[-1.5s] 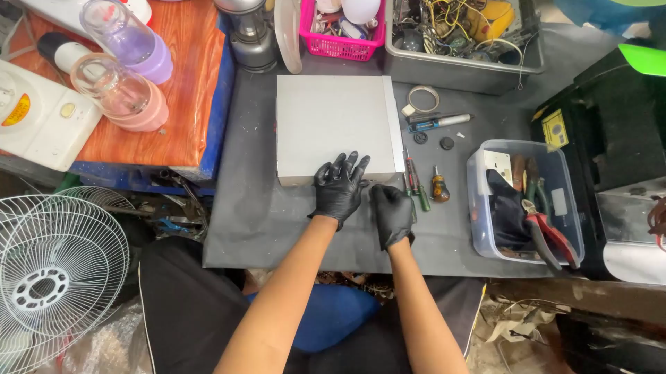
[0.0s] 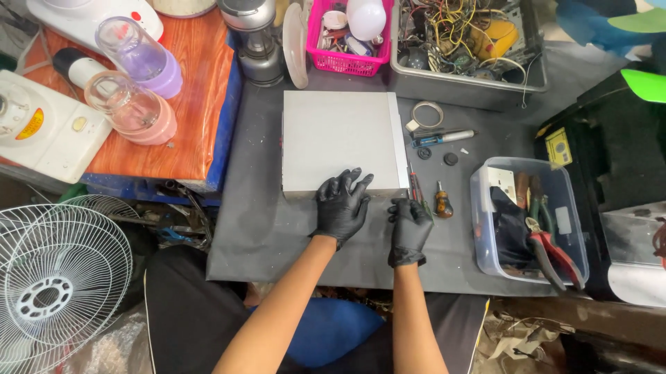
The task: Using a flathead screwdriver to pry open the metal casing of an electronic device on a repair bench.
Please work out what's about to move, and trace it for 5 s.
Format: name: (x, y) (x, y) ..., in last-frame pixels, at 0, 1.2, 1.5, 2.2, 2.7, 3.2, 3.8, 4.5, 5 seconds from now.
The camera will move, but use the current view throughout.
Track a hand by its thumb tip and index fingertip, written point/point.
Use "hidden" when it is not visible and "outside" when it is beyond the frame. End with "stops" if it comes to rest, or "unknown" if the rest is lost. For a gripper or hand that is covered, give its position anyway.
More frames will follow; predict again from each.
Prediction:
silver DVD player: (343, 143) (346, 151) (341, 164) (331, 174) (328, 184) (319, 183) (332, 179) (339, 157) (335, 152)
left hand: (365, 200)/(371, 177) (292, 169)/(269, 149) (328, 203)/(285, 189) (313, 196)/(278, 195) (297, 218)/(269, 200) (263, 218)/(265, 210) (271, 164)/(275, 162) (297, 185)/(267, 192) (291, 162)/(261, 149)
right hand: (401, 200)/(395, 201) (362, 171)/(394, 159) (360, 194)/(374, 189) (413, 156)/(420, 150) (362, 162)/(356, 156) (368, 150)/(362, 151) (375, 162)/(380, 159) (365, 163)/(380, 179) (408, 154)/(436, 177)

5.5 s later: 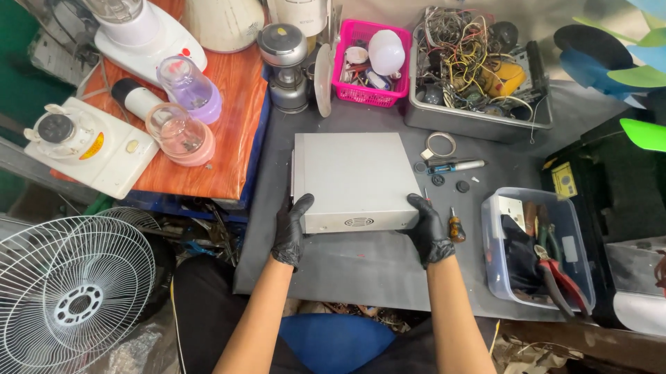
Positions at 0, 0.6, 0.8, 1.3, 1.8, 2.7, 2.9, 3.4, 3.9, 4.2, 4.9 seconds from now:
long dark green-handled screwdriver: (424, 247) (424, 247) (424, 247) (424, 247) (424, 247) (424, 247) (424, 247) (418, 230) (431, 242) (428, 258) (405, 265)
left hand: (315, 194)/(297, 182) (309, 181)/(296, 173) (312, 178)/(298, 173) (319, 204)/(302, 185) (327, 214)/(298, 191) (327, 223)/(301, 198) (323, 222)/(295, 195) (364, 236)/(372, 202) (383, 234)/(386, 201) (384, 233)/(389, 202) (390, 235)/(392, 199)
right hand: (409, 198)/(409, 194) (408, 203)/(413, 198) (409, 201)/(414, 196) (401, 200)/(414, 194) (404, 205)/(421, 203) (404, 213)/(414, 207) (429, 212)/(431, 204) (415, 234)/(419, 229) (432, 240)/(428, 236) (428, 259)/(426, 253) (405, 270)/(404, 264)

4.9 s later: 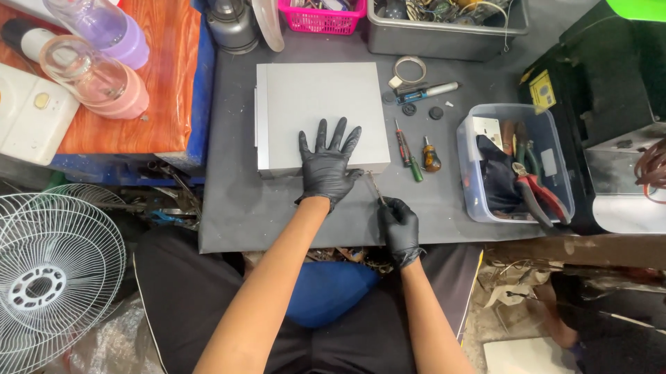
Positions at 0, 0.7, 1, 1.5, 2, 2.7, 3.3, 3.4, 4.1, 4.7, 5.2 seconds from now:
long dark green-handled screwdriver: (381, 201) (372, 203) (372, 201) (378, 201) (375, 201) (375, 204) (367, 205) (372, 205) (379, 204) stops
right hand: (384, 208)/(382, 202) (370, 207)/(365, 198) (370, 211)/(372, 195) (377, 211)/(379, 198) (370, 207)/(375, 201) (370, 213)/(375, 202) (362, 220)/(368, 203) (366, 216)/(374, 202) (375, 213)/(381, 200) stops

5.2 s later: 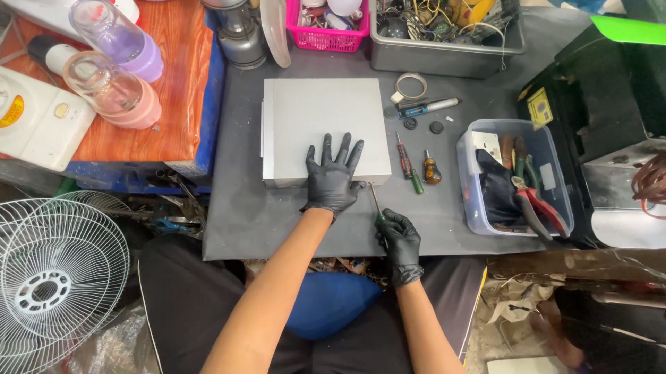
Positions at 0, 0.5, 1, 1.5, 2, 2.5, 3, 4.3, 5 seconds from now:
long dark green-handled screwdriver: (380, 214) (381, 216) (380, 213) (382, 214) (384, 215) (384, 216) (386, 216) (411, 211) (396, 168)
right hand: (381, 223)/(385, 213) (390, 221)/(390, 211) (385, 218)/(385, 212) (382, 220)/(387, 213) (379, 219)/(386, 213) (390, 223)/(392, 216) (382, 228)/(395, 214) (410, 216)/(417, 204) (402, 170)/(399, 165)

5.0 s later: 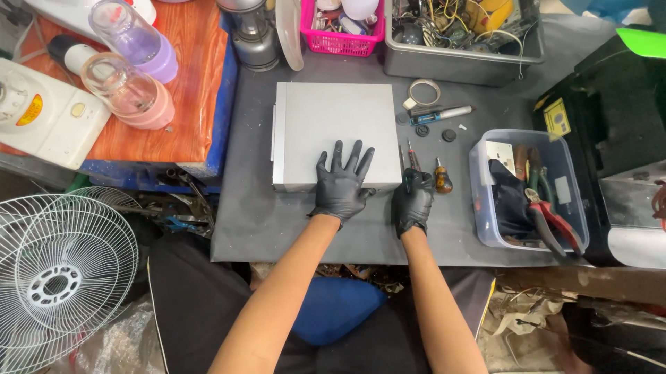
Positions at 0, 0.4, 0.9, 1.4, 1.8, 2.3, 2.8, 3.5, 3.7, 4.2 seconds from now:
left hand: (368, 190)/(372, 151) (371, 191)/(372, 151) (371, 195)/(372, 152) (373, 196)/(371, 153) (372, 194)/(370, 153) (359, 180)/(371, 154) (371, 195)/(370, 152) stops
right hand: (410, 177)/(407, 172) (385, 203)/(389, 201) (378, 194)/(381, 195) (378, 194)/(378, 196) (377, 196)/(374, 198) (377, 194)/(376, 196) (376, 194)/(373, 198) (377, 193)/(375, 199) stops

